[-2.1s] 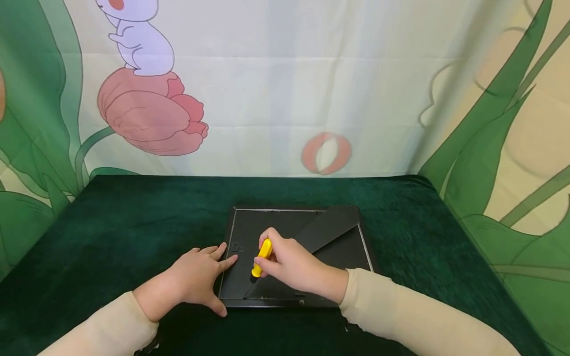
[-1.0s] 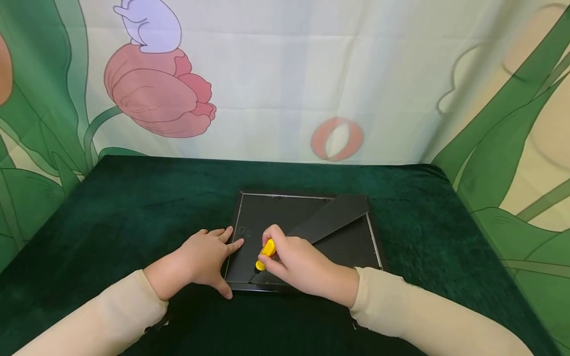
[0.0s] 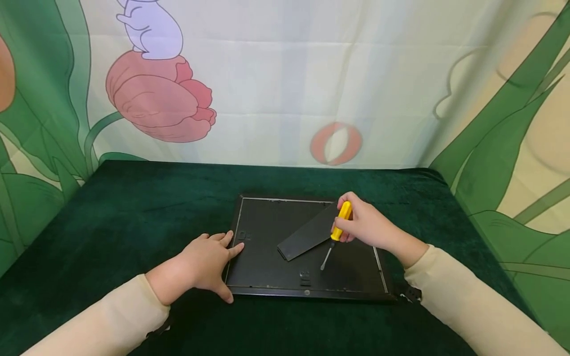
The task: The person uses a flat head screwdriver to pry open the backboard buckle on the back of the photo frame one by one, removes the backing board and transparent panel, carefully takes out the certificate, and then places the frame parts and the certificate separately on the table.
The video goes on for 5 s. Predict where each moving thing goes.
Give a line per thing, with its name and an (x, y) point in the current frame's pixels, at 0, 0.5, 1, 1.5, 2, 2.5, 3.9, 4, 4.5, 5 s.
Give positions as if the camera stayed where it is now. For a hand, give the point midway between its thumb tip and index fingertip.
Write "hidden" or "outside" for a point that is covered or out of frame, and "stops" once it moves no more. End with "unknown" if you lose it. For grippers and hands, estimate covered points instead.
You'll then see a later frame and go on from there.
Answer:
yellow-handled flat head screwdriver: (337, 232) (358, 244) (355, 250) (350, 255) (349, 262) (352, 251) (347, 260) (347, 261) (355, 254) (351, 263)
right hand: (330, 214) (348, 223) (346, 227) (337, 234) (338, 244) (344, 232) (337, 250) (337, 252) (345, 238) (341, 250)

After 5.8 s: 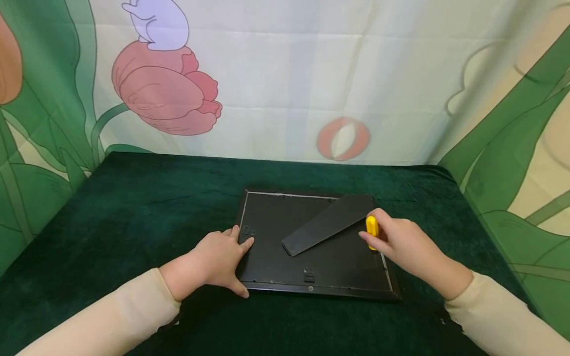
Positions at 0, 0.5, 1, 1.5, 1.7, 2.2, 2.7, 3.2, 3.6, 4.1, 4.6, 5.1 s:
yellow-handled flat head screwdriver: (373, 235) (358, 243) (343, 249) (352, 236) (368, 229) (393, 236) (388, 222) (347, 208) (346, 213) (348, 221) (343, 219) (345, 202)
right hand: (360, 229) (347, 241) (337, 249) (343, 240) (355, 233) (378, 229) (372, 214) (339, 207) (338, 211) (337, 214) (334, 213) (337, 201)

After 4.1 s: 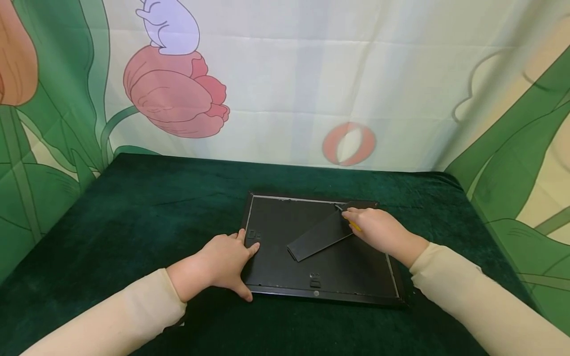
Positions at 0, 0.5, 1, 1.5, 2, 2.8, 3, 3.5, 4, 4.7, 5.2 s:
yellow-handled flat head screwdriver: (354, 225) (349, 223) (350, 206) (356, 200) (359, 196) (352, 196) (353, 193) (354, 194) (314, 205) (300, 213) (299, 211)
right hand: (343, 218) (340, 217) (342, 205) (348, 198) (351, 196) (342, 192) (344, 186) (345, 188) (310, 205) (301, 213) (302, 212)

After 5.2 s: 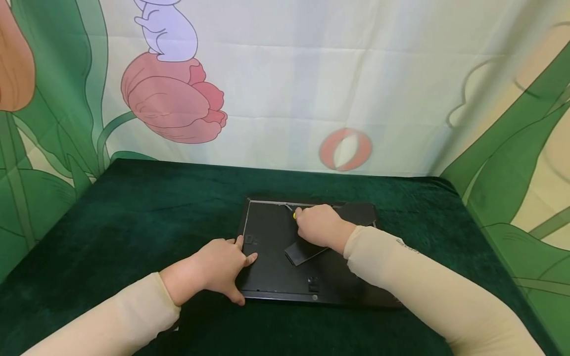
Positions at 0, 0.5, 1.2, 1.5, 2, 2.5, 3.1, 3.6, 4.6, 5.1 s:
yellow-handled flat head screwdriver: (296, 216) (304, 203) (309, 199) (311, 200) (322, 202) (362, 212) (389, 230) (410, 255) (421, 316) (422, 317)
right hand: (299, 216) (302, 203) (309, 197) (311, 195) (323, 202) (359, 211) (383, 228) (399, 252) (410, 306) (408, 280)

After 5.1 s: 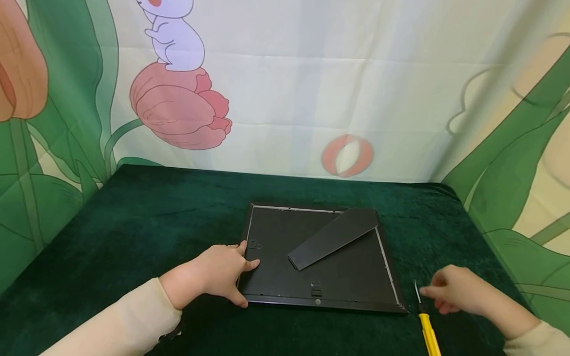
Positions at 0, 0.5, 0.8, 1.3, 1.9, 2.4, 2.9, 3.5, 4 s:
black backing board with stand: (319, 252) (318, 251) (318, 250) (318, 250) (319, 249) (317, 247) (317, 246) (308, 245) hidden
left hand: (257, 274) (256, 273) (255, 263) (250, 236) (247, 231) (249, 227) (255, 232) (248, 230) unknown
right hand: (410, 284) (368, 210) (368, 210) (371, 208) (371, 207) (372, 204) (372, 204) (364, 209) unknown

